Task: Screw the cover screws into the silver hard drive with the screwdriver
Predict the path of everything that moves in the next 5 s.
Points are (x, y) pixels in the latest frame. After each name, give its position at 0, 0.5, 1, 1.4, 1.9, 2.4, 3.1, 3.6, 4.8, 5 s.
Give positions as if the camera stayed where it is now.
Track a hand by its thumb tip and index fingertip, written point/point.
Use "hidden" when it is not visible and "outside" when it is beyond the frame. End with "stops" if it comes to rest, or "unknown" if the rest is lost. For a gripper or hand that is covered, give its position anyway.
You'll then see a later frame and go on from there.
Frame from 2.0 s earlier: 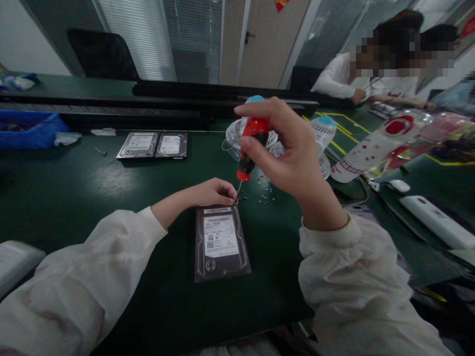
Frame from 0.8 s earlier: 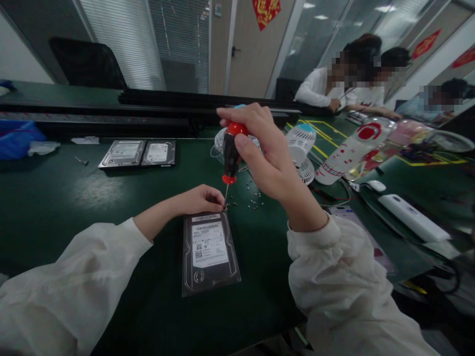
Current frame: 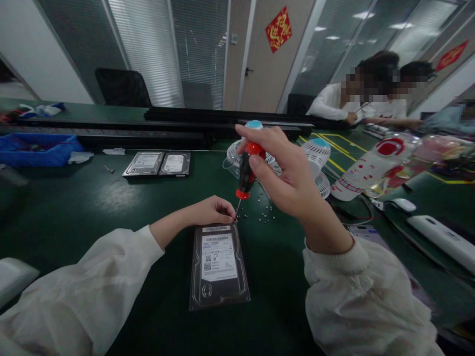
right hand: (251, 159)/(227, 136) (244, 161)/(231, 143) (247, 162)/(228, 138) (243, 164)/(228, 149) (249, 160)/(220, 144) (242, 162)/(228, 152) (239, 164)/(225, 147) (242, 162)/(226, 147) (245, 165)/(223, 139) (247, 162)/(225, 136)

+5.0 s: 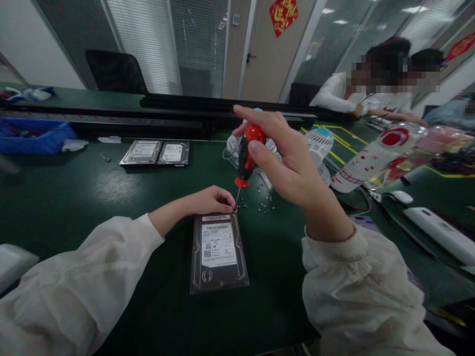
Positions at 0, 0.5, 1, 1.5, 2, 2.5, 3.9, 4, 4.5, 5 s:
right hand: (252, 146)/(229, 117) (249, 147)/(229, 124) (243, 146)/(233, 132) (251, 138)/(230, 126) (248, 141)/(226, 123) (242, 148)/(228, 127) (244, 148)/(230, 129) (239, 150)/(234, 134) (244, 149)/(223, 123) (245, 146)/(229, 133)

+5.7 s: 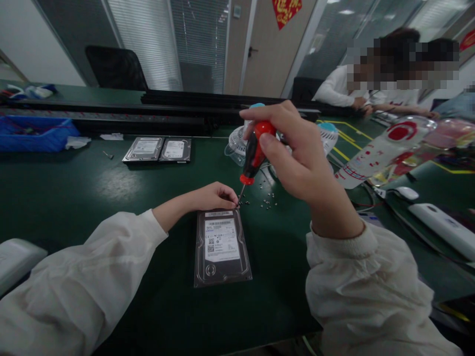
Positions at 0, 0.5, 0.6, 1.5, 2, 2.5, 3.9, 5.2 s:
right hand: (255, 135)/(237, 128) (241, 148)/(243, 140) (249, 141)/(241, 138) (245, 140)/(246, 141) (248, 143)/(247, 143) (243, 148)/(238, 130) (242, 148)/(242, 134) (257, 144)/(231, 117)

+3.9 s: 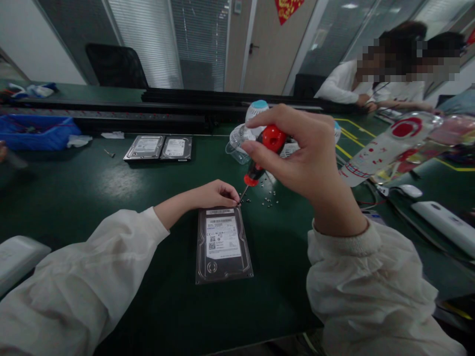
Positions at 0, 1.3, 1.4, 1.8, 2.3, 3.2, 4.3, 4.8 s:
red and black screwdriver: (258, 166) (253, 160) (257, 164) (258, 163) (258, 159) (262, 162) (262, 162) (362, 177)
right hand: (243, 144)/(243, 131) (258, 140)/(232, 114) (251, 142)/(237, 128) (252, 141)/(243, 128) (262, 132)/(245, 128) (261, 131)/(255, 133) (260, 145)/(254, 132) (366, 171)/(368, 149)

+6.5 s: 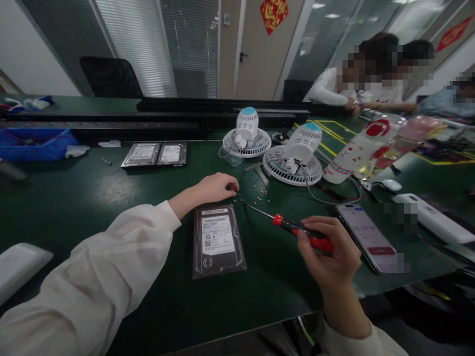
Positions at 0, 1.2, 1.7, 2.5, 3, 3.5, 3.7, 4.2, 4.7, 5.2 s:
red and black screwdriver: (292, 226) (295, 231) (296, 232) (294, 234) (294, 233) (294, 233) (294, 233) (294, 233) (294, 233) (313, 222)
left hand: (234, 194)/(236, 192) (228, 219)/(223, 224) (238, 230)/(232, 234) (236, 229)/(235, 235) (239, 232)/(238, 235) (238, 230)/(237, 234) (239, 229)/(237, 233) (240, 230)/(237, 233) (238, 224)/(236, 232) (248, 279)/(248, 256)
right hand: (296, 229)/(304, 229) (299, 231)/(308, 235) (300, 233)/(308, 235) (300, 235)/(308, 237) (299, 235)/(307, 237) (300, 235)/(306, 236) (299, 235)/(307, 237) (300, 234)/(307, 236) (299, 235)/(307, 235) (324, 219)/(337, 215)

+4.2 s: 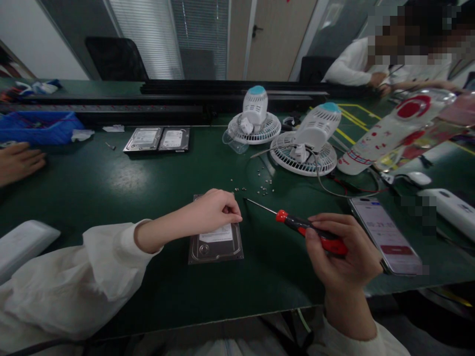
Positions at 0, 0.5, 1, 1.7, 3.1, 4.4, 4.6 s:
red and black screwdriver: (298, 224) (298, 224) (321, 215) (326, 158) (276, 173) (271, 172) (266, 169)
left hand: (240, 219)/(237, 222) (238, 213)/(236, 220) (245, 268)/(247, 245) (243, 259)/(245, 226) (245, 260)/(242, 224) stops
right hand: (305, 227)/(312, 229) (304, 227)/(312, 227) (333, 211)/(350, 207) (311, 136)/(356, 99) (260, 170)/(303, 124) (260, 169)/(296, 124) (281, 165)/(295, 112)

